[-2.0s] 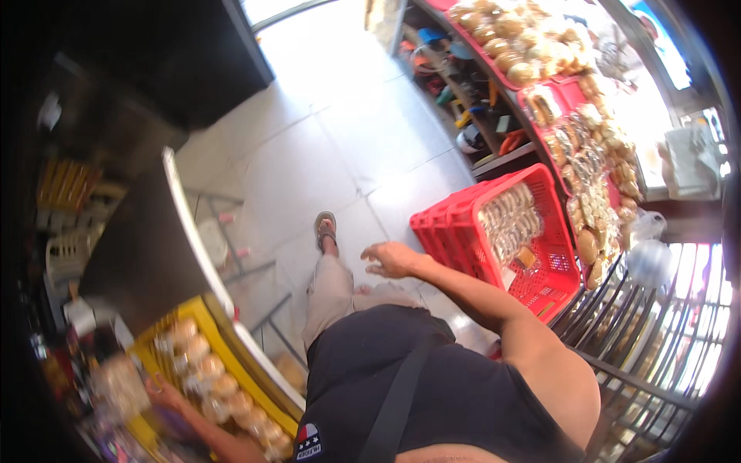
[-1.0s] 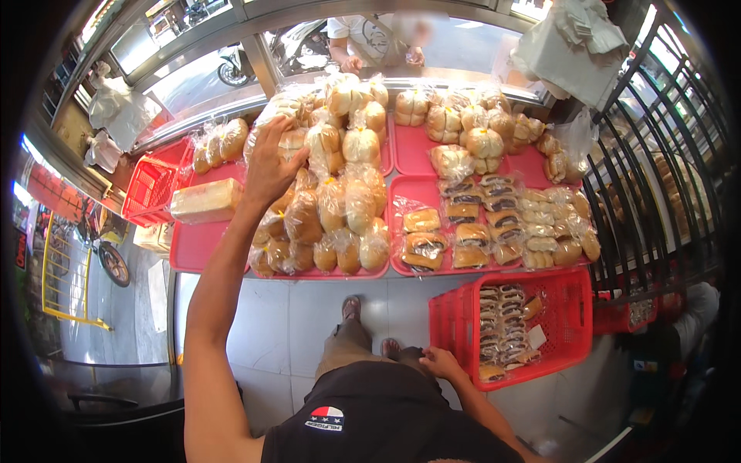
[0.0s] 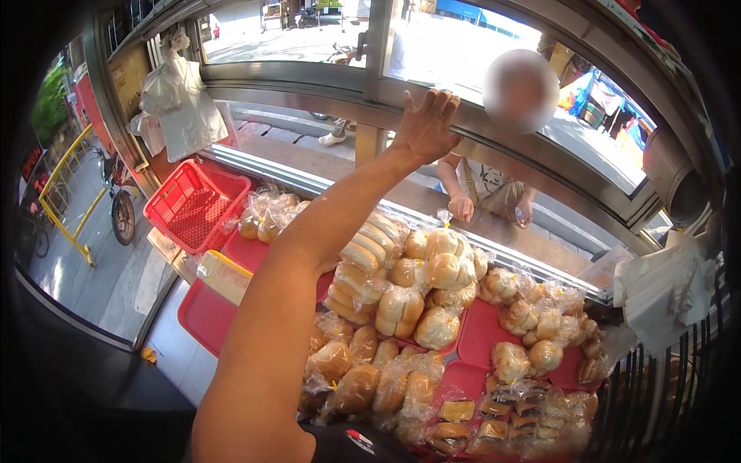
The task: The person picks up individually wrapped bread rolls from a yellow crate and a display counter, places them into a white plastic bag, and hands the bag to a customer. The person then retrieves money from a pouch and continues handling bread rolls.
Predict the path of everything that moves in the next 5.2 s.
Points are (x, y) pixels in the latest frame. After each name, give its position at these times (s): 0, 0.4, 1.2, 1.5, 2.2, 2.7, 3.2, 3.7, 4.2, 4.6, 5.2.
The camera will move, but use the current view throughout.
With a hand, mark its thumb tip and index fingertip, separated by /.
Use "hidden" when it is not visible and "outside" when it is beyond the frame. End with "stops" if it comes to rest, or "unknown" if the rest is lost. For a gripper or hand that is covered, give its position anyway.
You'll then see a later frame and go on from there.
metal-framed sliding window pane: (521, 75) (536, 91) (479, 75) (427, 56) (266, 49) (266, 49) (266, 49) (266, 49) (266, 49) (266, 49) hidden
left hand: (460, 138)/(456, 99) (398, 66)/(368, 37) (320, 45)/(316, 14) (390, 100)/(382, 66) (304, 147)/(300, 115) (174, 227)/(173, 205) (167, 231)/(171, 213) (182, 211)/(188, 186) (68, 271)/(72, 272) (142, 175)/(144, 177) (157, 144)/(158, 144)
right hand: (423, 415)/(425, 414) (417, 414)/(419, 412) (400, 436)/(402, 433) (390, 449)/(392, 447) (368, 462)/(374, 462) outside (273, 439)/(282, 440) (267, 454)/(273, 456) (258, 427)/(264, 427) (248, 400)/(252, 400) (229, 385)/(236, 387)

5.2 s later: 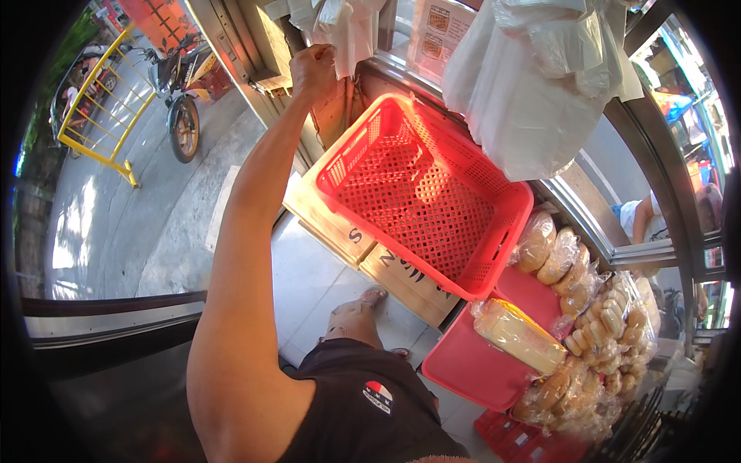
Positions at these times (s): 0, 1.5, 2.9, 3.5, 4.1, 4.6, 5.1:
white plastic bag: (338, 41) (518, 461) (591, 431) (589, 421) stops
left hand: (333, 50)/(330, 50) (542, 452)/(545, 446) (596, 426)/(594, 427) (587, 427)/(587, 423) (590, 418)/(591, 415) stops
right hand: (418, 392)/(419, 389) outside (596, 431)/(596, 427) (594, 421)/(588, 422) (599, 416)/(595, 415) stops

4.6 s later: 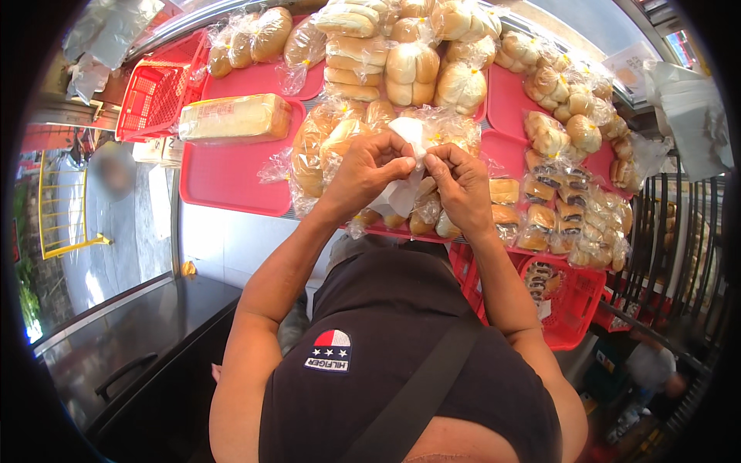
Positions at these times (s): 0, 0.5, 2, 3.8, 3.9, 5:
white plastic bag: (405, 164) (401, 169) (390, 145) (345, 130) (346, 124) (254, 174)
wrapped pack of round bread rolls: (463, 21) (463, 21) (463, 21) (364, 100) (366, 95) (257, 168)
left hand: (413, 162)/(411, 160) (411, 170)/(410, 162) (361, 122)/(367, 118) (334, 97)/(351, 45) (328, 90)/(337, 40) (222, 172)/(225, 158)
right hand: (429, 158)/(422, 161) (430, 159)/(426, 161) (412, 150)/(415, 118) (394, 67)/(409, 68) (402, 60)/(419, 66) (273, 152)/(282, 136)

